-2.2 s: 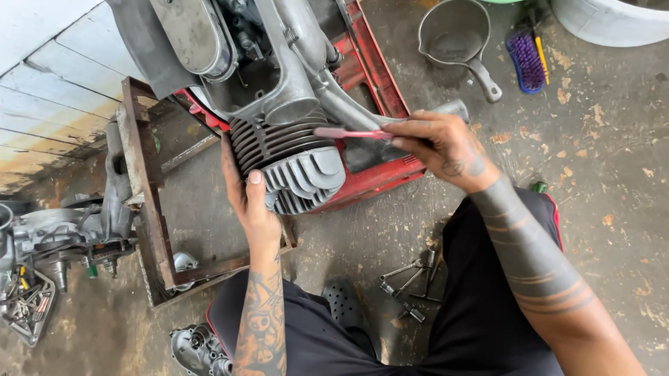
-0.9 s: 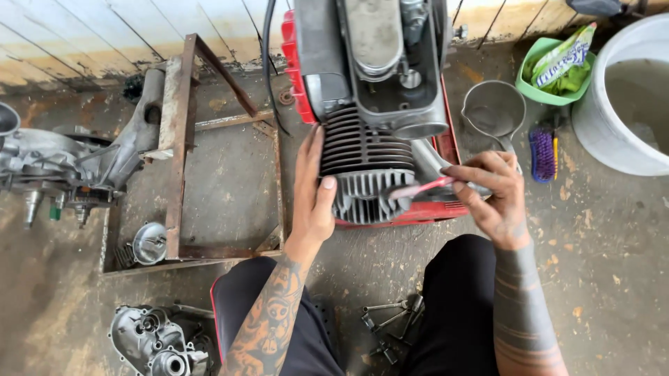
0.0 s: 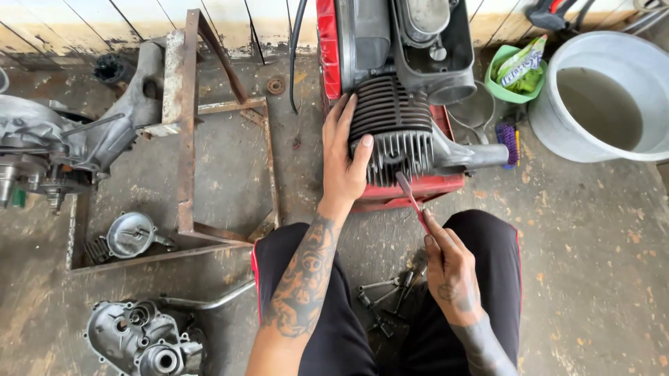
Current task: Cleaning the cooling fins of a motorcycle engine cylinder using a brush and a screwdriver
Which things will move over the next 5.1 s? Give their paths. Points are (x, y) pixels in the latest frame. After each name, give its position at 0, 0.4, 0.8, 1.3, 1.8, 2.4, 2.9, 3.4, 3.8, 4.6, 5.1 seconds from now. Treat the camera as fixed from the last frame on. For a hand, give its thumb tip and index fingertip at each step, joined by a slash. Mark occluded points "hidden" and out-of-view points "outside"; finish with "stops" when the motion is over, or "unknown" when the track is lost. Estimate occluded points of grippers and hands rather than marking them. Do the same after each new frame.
pink toothbrush: (415, 205) (406, 192) (404, 201) (416, 189) (421, 169) (428, 149) (433, 122) (440, 133) (442, 145) (415, 195) (405, 196)
left hand: (371, 138)/(355, 99) (374, 137)/(352, 102) (372, 165)/(356, 136) (363, 202)/(352, 163) (388, 185)/(355, 136) (351, 135)/(324, 115) (377, 146)/(337, 126) (385, 154)/(350, 125) (379, 157)/(337, 124) (370, 154)/(341, 116) (363, 152)/(336, 118)
right hand: (428, 242)/(424, 214) (417, 232)/(414, 200) (414, 236)/(410, 206) (422, 222)/(422, 198) (426, 195)/(421, 180) (438, 180)/(431, 162) (447, 148)/(443, 132) (447, 143)/(443, 135) (448, 171)/(441, 160) (423, 215)/(425, 203) (415, 217)/(406, 210)

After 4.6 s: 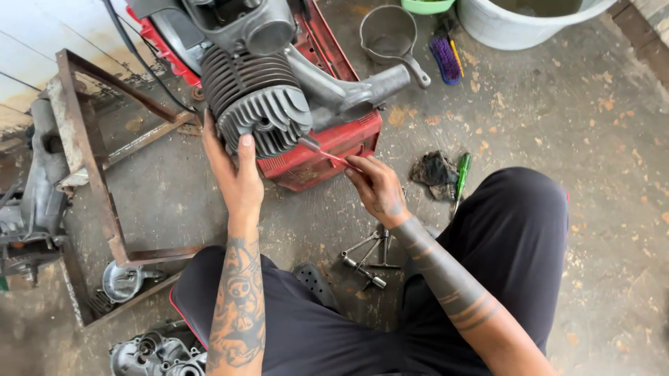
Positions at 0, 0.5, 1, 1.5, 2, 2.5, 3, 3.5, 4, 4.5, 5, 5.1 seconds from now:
pink toothbrush: (330, 157) (322, 162) (298, 179) (322, 154) (301, 172) (320, 161) (313, 160) (317, 160) (303, 173) (312, 178) (296, 164) (301, 154)
left hand: (250, 135)/(209, 110) (246, 137)/(209, 113) (244, 134)/(207, 110) (242, 136)/(206, 111) (242, 138)/(206, 112) (237, 143)/(207, 117) (238, 140)/(209, 115) (234, 139)/(208, 115) (238, 146)/(209, 121) (235, 151)/(209, 126) (240, 147)/(208, 125) (241, 146)/(210, 124)
right hand: (345, 173)/(344, 161) (336, 178)/(331, 174) (319, 193)/(312, 190) (331, 178)/(322, 180) (306, 201)/(300, 203) (335, 182)/(329, 185) (324, 179)/(322, 175) (327, 179)/(320, 187) (313, 198)/(308, 206) (321, 203)/(315, 209) (317, 186)/(317, 201) (319, 174)/(317, 190)

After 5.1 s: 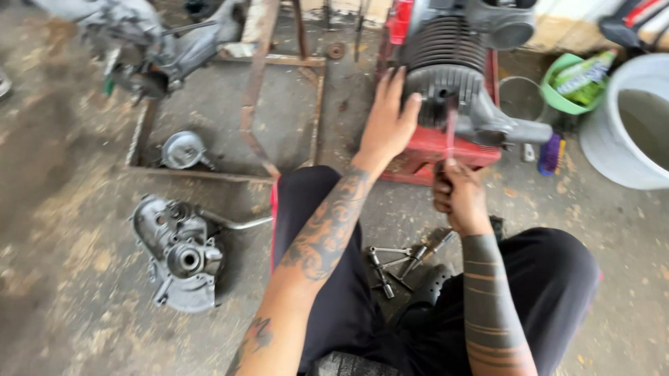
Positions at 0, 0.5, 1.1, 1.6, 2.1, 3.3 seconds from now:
pink toothbrush: (451, 136) (437, 142) (434, 138) (435, 151) (498, 152) (478, 132)
left hand: (416, 99)/(402, 69) (430, 96)/(412, 64) (428, 98)/(412, 67) (426, 91)/(415, 67) (407, 63)/(408, 74) (450, 92)/(453, 67)
right hand: (452, 160)/(441, 171) (433, 166)/(425, 179) (434, 162)/(422, 174) (434, 178)/(420, 186) (497, 175)/(478, 190) (483, 153)/(471, 176)

